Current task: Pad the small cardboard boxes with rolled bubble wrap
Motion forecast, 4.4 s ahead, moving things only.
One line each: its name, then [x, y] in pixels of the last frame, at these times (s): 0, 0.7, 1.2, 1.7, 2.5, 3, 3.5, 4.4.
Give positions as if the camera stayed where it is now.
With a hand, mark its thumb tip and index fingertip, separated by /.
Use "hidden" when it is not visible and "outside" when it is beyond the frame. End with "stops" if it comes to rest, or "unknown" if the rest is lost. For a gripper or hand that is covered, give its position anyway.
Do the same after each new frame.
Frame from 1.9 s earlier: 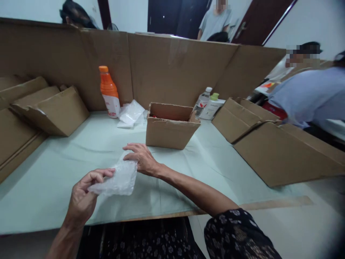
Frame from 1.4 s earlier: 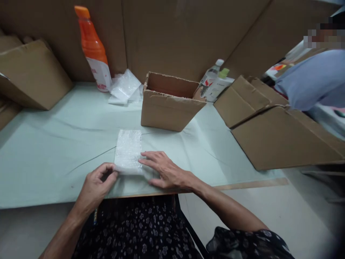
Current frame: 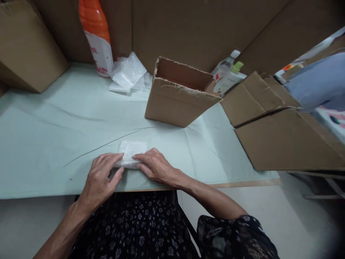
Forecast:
cardboard box with red snack packets: [178, 95] [178, 95] [178, 95] [178, 95] [182, 92] [191, 90] [191, 90] [115, 112]
bubble wrap sheet: [132, 154] [136, 155] [153, 162] [265, 65] [188, 105] [206, 92] stops
left hand: [124, 167]/[125, 155] [125, 160]/[113, 145] [151, 165]/[151, 165] [169, 95]/[180, 75] [163, 102]/[171, 98] [258, 132]/[258, 133] unknown
right hand: [136, 165]/[131, 160] [136, 153]/[140, 152] [159, 164]/[155, 150] [264, 75]/[270, 70] [197, 104]/[191, 107] [244, 103]/[240, 103] [222, 120]/[222, 111] [150, 124]/[148, 106]

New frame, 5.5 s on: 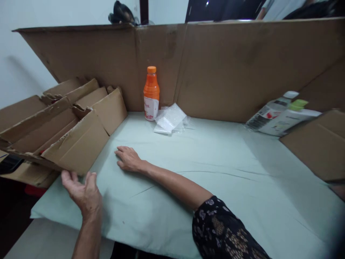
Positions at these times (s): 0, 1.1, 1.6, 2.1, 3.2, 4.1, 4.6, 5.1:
cardboard box with white carton: outside outside outside outside outside [233, 161] [219, 135] [213, 131]
right hand: [118, 162]/[114, 154] [186, 193]/[176, 184] [184, 191]/[176, 184] [179, 196]/[175, 188] outside [248, 181]/[246, 173] [234, 156]/[234, 147] [224, 165]/[227, 153]

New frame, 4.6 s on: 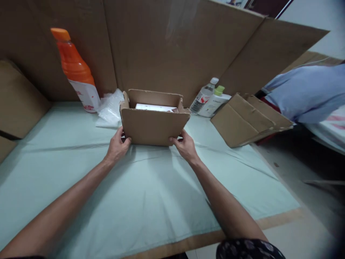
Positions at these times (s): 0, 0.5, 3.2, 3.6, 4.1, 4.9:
bubble wrap sheet: [111, 106] [111, 106] [106, 108] [102, 163] [148, 233] [147, 206]
left hand: [130, 139]/[129, 128] [135, 161]/[131, 147] [95, 107]/[94, 111] [99, 190]/[96, 189] outside [140, 239]/[143, 217]
right hand: [171, 138]/[172, 130] [167, 148]/[170, 136] [158, 161]/[156, 155] [159, 162]/[155, 156] [173, 213]/[165, 204] [150, 242]/[143, 237]

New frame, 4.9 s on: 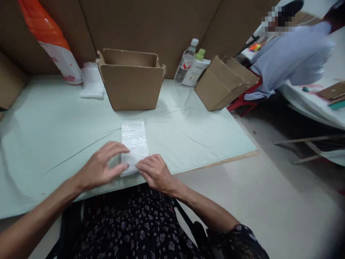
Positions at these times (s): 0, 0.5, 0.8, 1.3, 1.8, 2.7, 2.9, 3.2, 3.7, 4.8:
cardboard box with white carton: [132, 81] [132, 81] [132, 81] [132, 81] [132, 81] [122, 96] [117, 103] [112, 104] [111, 102] [123, 104]
bubble wrap sheet: [134, 146] [134, 144] [135, 152] [134, 148] [135, 155] [154, 54] [93, 72] [80, 89] [90, 93] [95, 100]
left hand: [129, 162]/[131, 151] [125, 160]/[126, 150] [124, 166]/[129, 158] [120, 155]/[118, 147] [132, 158]/[133, 149] [91, 105]/[92, 106] [84, 112]/[87, 110] [82, 110]/[87, 109] [81, 111]/[85, 108] [96, 125]/[87, 110]
right hand: [139, 170]/[134, 168] [140, 166]/[137, 161] [142, 166]/[137, 161] [139, 153]/[136, 147] [139, 157]/[138, 150] [161, 56]/[161, 33] [108, 63]/[85, 57] [87, 72]/[66, 75] [94, 83]/[80, 87] [152, 113]/[156, 101]

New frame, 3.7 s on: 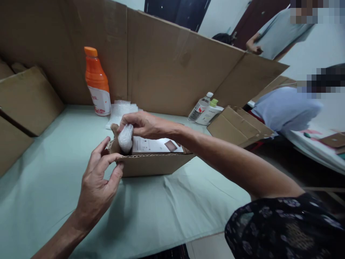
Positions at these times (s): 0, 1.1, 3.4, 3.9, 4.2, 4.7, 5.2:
cardboard box with white carton: [151, 155] [153, 149] [67, 106] stops
cardboard box with white carton: [237, 127] [237, 127] [237, 127] [237, 127] [238, 132] [234, 139] [180, 152]
left hand: [121, 162]/[124, 158] [123, 169]/[115, 150] unknown
right hand: [134, 132]/[122, 135] [180, 162]/[182, 148] [85, 173]/[85, 159] [156, 175]/[154, 166] [237, 129]/[242, 121] [242, 137]/[238, 135] [214, 170]/[209, 165]

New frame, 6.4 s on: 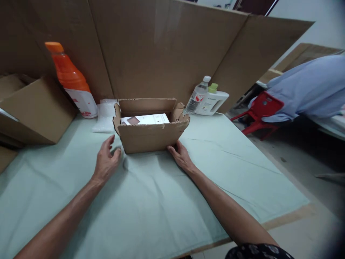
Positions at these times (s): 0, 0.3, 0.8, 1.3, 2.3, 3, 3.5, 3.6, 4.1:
bubble wrap sheet: [105, 117] [107, 116] [111, 183] [120, 193] [112, 250] [141, 226] [143, 203] [143, 203] [143, 200]
left hand: [119, 147]/[116, 135] [109, 131]/[110, 127] [112, 214]/[118, 212] [107, 218]/[110, 209] [111, 193]/[115, 175] outside/[124, 225] [129, 217]/[129, 189] [129, 219]/[127, 192] [127, 224]/[130, 202]
right hand: [168, 145]/[168, 141] [168, 145]/[168, 142] [166, 145]/[165, 141] [154, 169]/[149, 162] outside outside/[134, 254] outside/[147, 238] outside/[142, 242] [154, 244]/[149, 229]

